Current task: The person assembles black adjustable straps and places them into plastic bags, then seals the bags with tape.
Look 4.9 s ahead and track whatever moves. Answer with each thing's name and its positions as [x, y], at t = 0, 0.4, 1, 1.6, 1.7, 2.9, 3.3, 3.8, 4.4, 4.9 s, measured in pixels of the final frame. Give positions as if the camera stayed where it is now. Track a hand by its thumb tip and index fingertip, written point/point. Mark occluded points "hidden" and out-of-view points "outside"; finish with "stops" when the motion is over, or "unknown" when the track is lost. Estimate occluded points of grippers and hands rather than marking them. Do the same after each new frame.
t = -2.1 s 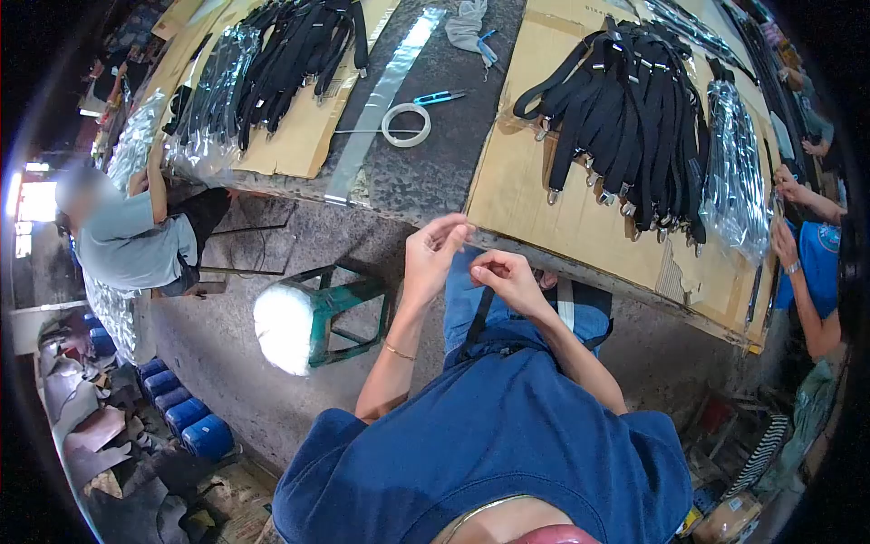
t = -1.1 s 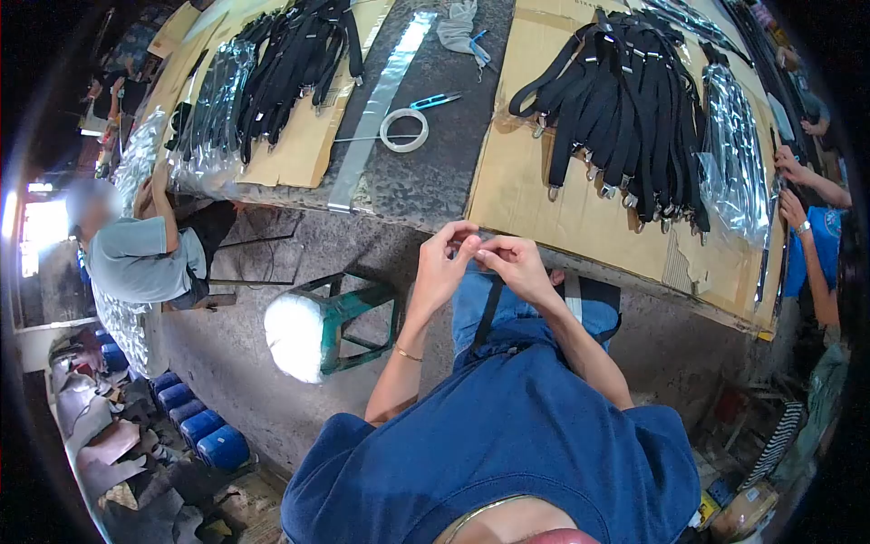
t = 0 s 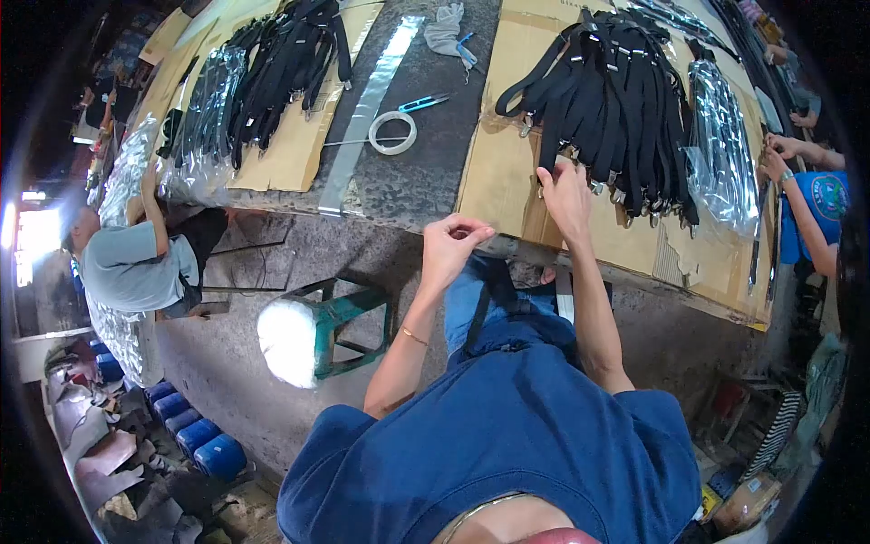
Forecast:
black suspenders with metal clips: [559, 102] [562, 109] [558, 106] [556, 99] [558, 99] [548, 91] [548, 107] [545, 107] [552, 106] [570, 117]
clear plastic sleeve: [495, 248] [504, 236] [513, 218] [519, 211] [519, 210] [527, 211] [530, 214] [523, 203] [523, 210] [532, 207]
left hand: [488, 231]/[484, 230] [509, 214]/[504, 213] [520, 191]/[520, 189] [527, 198]/[518, 177] [526, 191]/[518, 174] [545, 176]/[545, 173] [551, 166]/[551, 163] [549, 122]/[537, 107] [546, 142]/[531, 124] [563, 117]/[550, 109]
right hand: [547, 170]/[567, 166] [544, 174]/[550, 164] [534, 177]/[541, 171] [534, 173]/[539, 177] [534, 160]/[536, 168] [539, 98]/[531, 107] [547, 86]/[532, 92] [556, 107]/[540, 103] [559, 101]/[547, 94] [580, 106]/[558, 99]

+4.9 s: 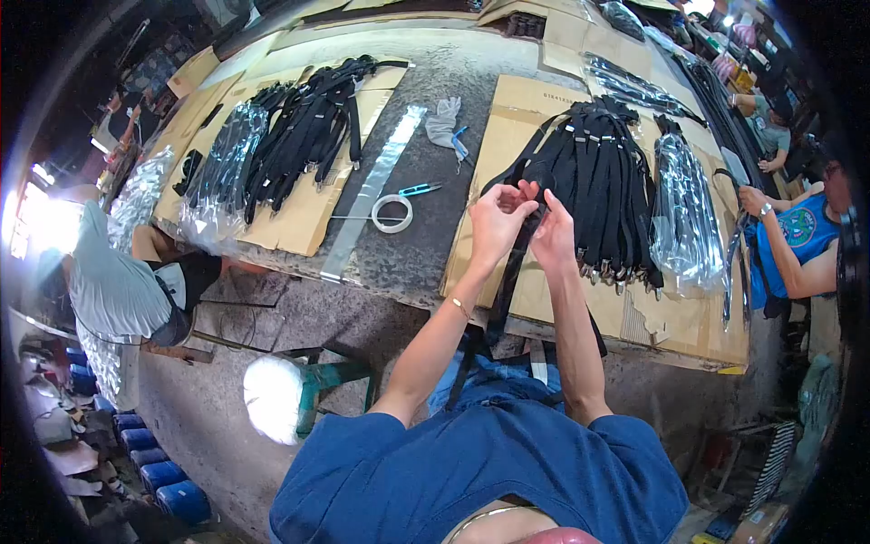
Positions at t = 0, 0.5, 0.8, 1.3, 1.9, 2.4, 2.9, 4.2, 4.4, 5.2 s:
black suspenders with metal clips: [536, 201] [535, 196] [522, 200] [526, 202] [569, 139] [569, 169] [543, 177] [550, 175] [551, 176] [556, 164]
clear plastic sleeve: [508, 283] [509, 283] [506, 283] [510, 285] [512, 226] [514, 229] [523, 201] stops
clear plastic sleeve: hidden hidden hidden hidden hidden hidden hidden [319, 281] [322, 280] [415, 371]
left hand: [532, 202]/[522, 196] [532, 223]/[530, 217] [525, 216]/[528, 214] [531, 218]/[534, 223] [576, 126]/[574, 130] [609, 143]/[594, 125] [325, 301]/[340, 301] [295, 280]/[293, 285] [267, 221]/[272, 232] [456, 420]/[451, 421]
right hand: [546, 192]/[529, 187] [540, 196]/[526, 191] [560, 208]/[554, 217] [536, 203]/[531, 208] [575, 296]/[569, 303] [545, 286]/[549, 294] [536, 289]/[538, 285] stops

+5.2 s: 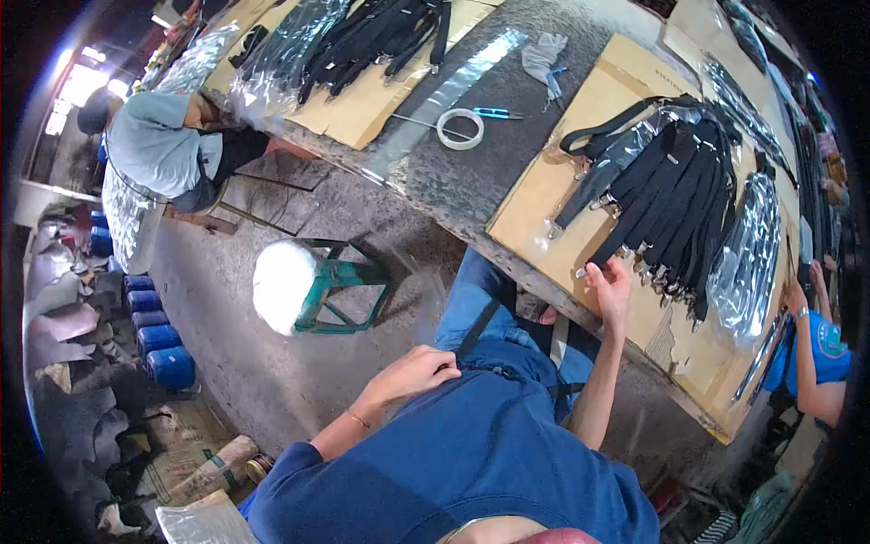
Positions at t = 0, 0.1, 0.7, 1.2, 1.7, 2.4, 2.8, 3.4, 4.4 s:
black suspenders with metal clips: [655, 147] [657, 147] [668, 159] [675, 168] [673, 173] stops
clear plastic sleeve: [432, 306] [442, 305] [500, 295] [558, 249] [569, 261] [582, 275] [585, 276] [584, 278] [594, 276]
left hand: [456, 373]/[450, 371] [464, 376]/[460, 370] [500, 310]/[501, 308] [568, 237]/[571, 249] [578, 261]/[579, 252] [589, 282]/[596, 251] [590, 284]/[598, 253] [590, 283]/[596, 254] [603, 266]/[599, 246]
right hand: [591, 264]/[593, 262] [591, 264]/[593, 262] [594, 265]/[595, 264] [595, 265]/[599, 269] [603, 263]/[603, 262] [620, 255]/[618, 250] stops

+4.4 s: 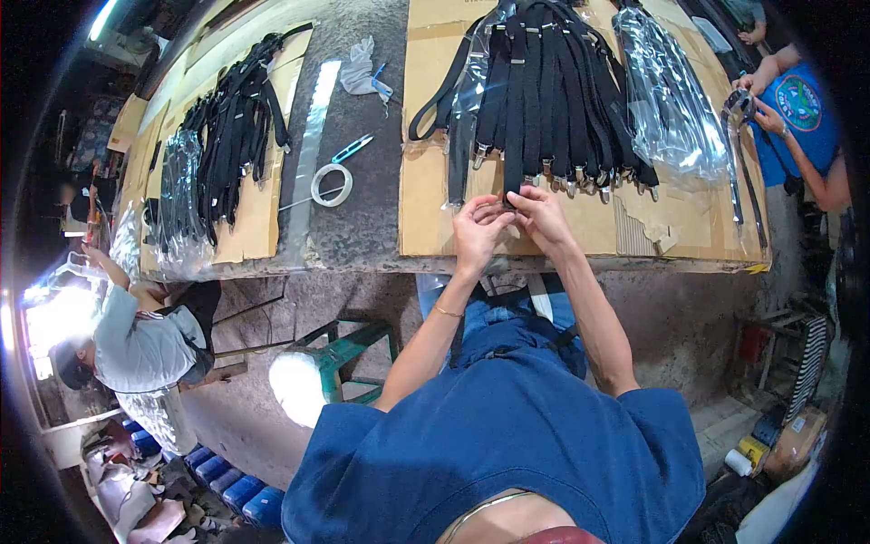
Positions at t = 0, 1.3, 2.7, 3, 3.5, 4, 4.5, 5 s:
black suspenders with metal clips: [515, 88] [505, 97] [500, 48] [505, 45] [510, 46] outside outside outside
clear plastic sleeve: [465, 116] [465, 116] [465, 116] [465, 116] [465, 116] [467, 97] [512, 89] [614, 146]
clear plastic sleeve: [508, 228] [504, 206] [531, 154] [546, 156] [547, 148] [559, 115] [603, 107] [675, 143]
left hand: [511, 214]/[497, 198] [510, 151]/[491, 146] [501, 46]/[489, 57] [487, 33]/[484, 48] [491, 32]/[479, 33] outside outside outside
right hand: [512, 193]/[512, 194] [511, 103]/[507, 106] [488, 26]/[491, 27] [496, 22]/[499, 23] [501, 25]/[502, 22] outside outside outside

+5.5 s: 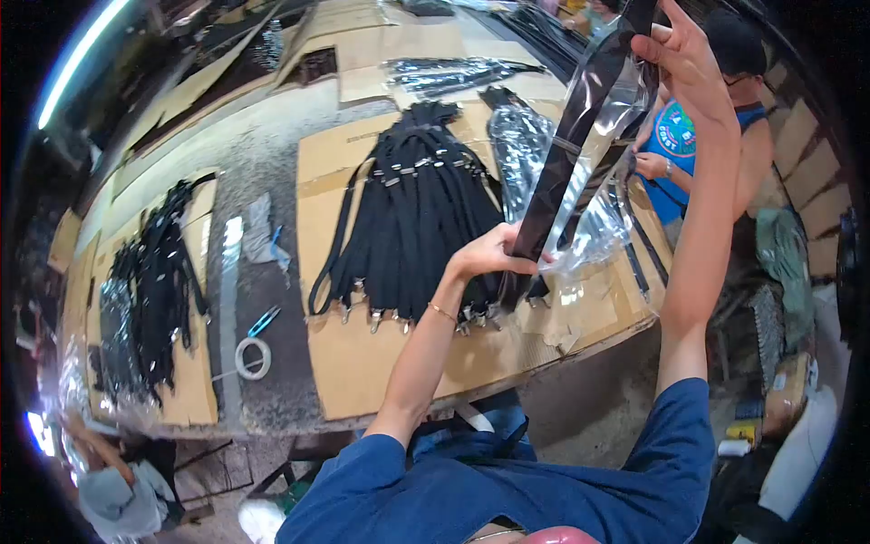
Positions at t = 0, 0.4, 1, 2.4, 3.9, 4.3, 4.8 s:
black suspenders with metal clips: [585, 122] [626, 86] [530, 150] [536, 168] stops
clear plastic sleeve: [555, 184] [576, 58] [529, 135] [485, 186] hidden hidden hidden
clear plastic sleeve: [598, 177] [606, 53] [546, 131] [498, 174] hidden hidden hidden
clear plastic sleeve: hidden hidden hidden hidden [215, 462] outside [282, 452]
left hand: [536, 275]/[548, 253] [575, 179]/[572, 155] [576, 203]/[588, 212] [461, 307]/[460, 297] [194, 486]/[198, 479] outside [395, 461]/[397, 457]
right hand: [630, 35]/outside outside [514, 83]/[509, 62] [635, 434]/[629, 440] outside outside [370, 192]/[373, 180]

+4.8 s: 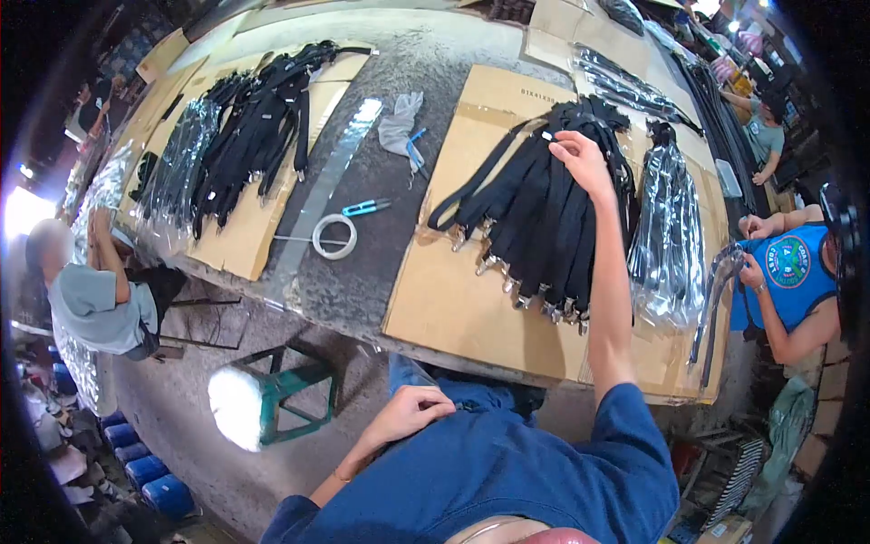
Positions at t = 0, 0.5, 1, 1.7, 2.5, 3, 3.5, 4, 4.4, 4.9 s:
clear plastic sleeve: [356, 354] [424, 294] [423, 285] [459, 254] [420, 310] [408, 341] stops
black suspenders with metal clips: [496, 156] [482, 170] [468, 192] [463, 201] stops
left hand: [450, 409]/[450, 406] [419, 293]/[421, 302] [422, 252]/[431, 257] [464, 221]/[467, 226] [432, 283]/[428, 280] [412, 318]/[412, 316] [411, 319]/[412, 317] [413, 311]/[416, 309] [416, 320]/[416, 316] [415, 317]/[412, 320]
right hand: [556, 151]/[560, 143] [423, 228]/[446, 236] [441, 291]/[451, 288] [459, 288]/[463, 276] [441, 285]/[437, 279] [415, 324]/[413, 322] [413, 333]/[410, 327] [415, 332]/[412, 332] stops

